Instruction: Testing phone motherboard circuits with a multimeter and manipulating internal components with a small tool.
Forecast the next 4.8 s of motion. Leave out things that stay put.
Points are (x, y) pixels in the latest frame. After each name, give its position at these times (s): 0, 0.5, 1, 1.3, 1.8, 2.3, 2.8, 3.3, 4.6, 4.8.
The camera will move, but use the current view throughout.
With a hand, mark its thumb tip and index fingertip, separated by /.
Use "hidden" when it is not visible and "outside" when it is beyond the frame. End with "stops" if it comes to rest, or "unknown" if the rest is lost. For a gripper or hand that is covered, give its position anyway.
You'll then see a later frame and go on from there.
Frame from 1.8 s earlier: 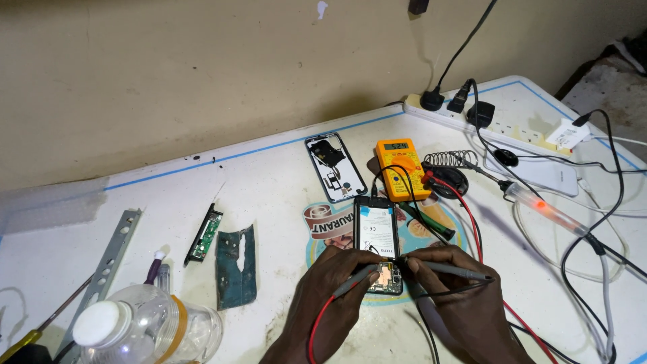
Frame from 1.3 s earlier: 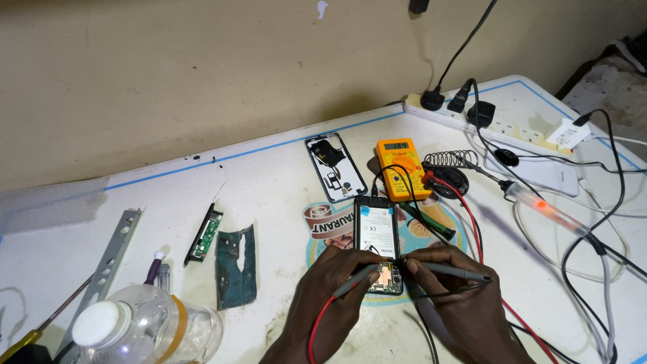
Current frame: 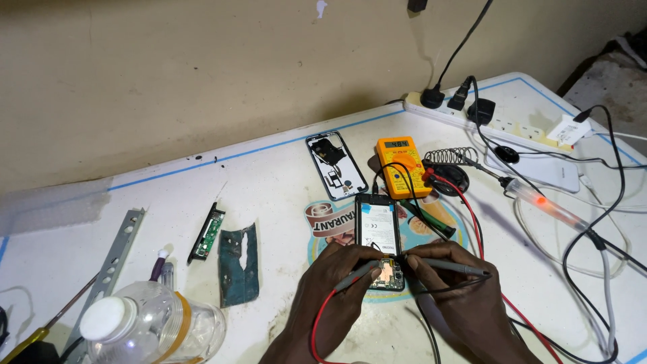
grey probe with black lead: (448, 265) (449, 266) (445, 265) (445, 264) (444, 264) (445, 265) (445, 265) (445, 265) (487, 239) (489, 237)
yellow digital multimeter: (403, 167) (403, 167) (403, 167) (403, 167) (403, 167) (403, 167) (403, 167) (403, 167) (430, 214) (433, 211)
right hand: (411, 260)/(410, 255) (413, 261)/(410, 256) (412, 258)/(408, 258) (411, 259)/(407, 257) (412, 258)/(409, 258) (412, 258)/(406, 258) (411, 258)/(407, 258) (411, 258)/(408, 259) (463, 242)/(456, 218) (464, 240)/(457, 217)

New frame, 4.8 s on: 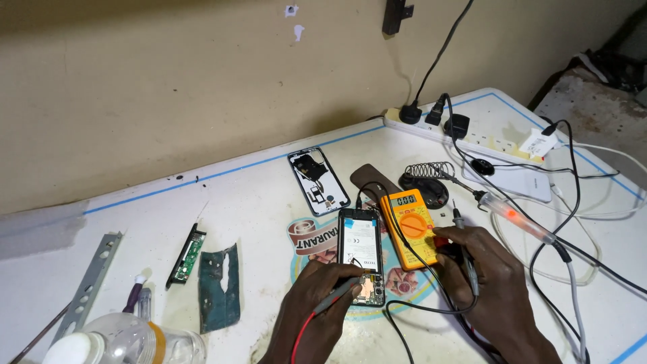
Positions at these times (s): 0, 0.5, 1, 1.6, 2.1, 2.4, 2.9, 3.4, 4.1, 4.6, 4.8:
grey probe with black lead: (466, 253) (436, 310) (419, 306) stops
right hand: (443, 257)/(436, 234) (409, 295)/(395, 264) (392, 297)/(390, 281) (391, 298)/(388, 281) (392, 297)/(390, 279) (392, 297)/(389, 280) (390, 296)/(388, 280) (388, 292)/(385, 282) stops

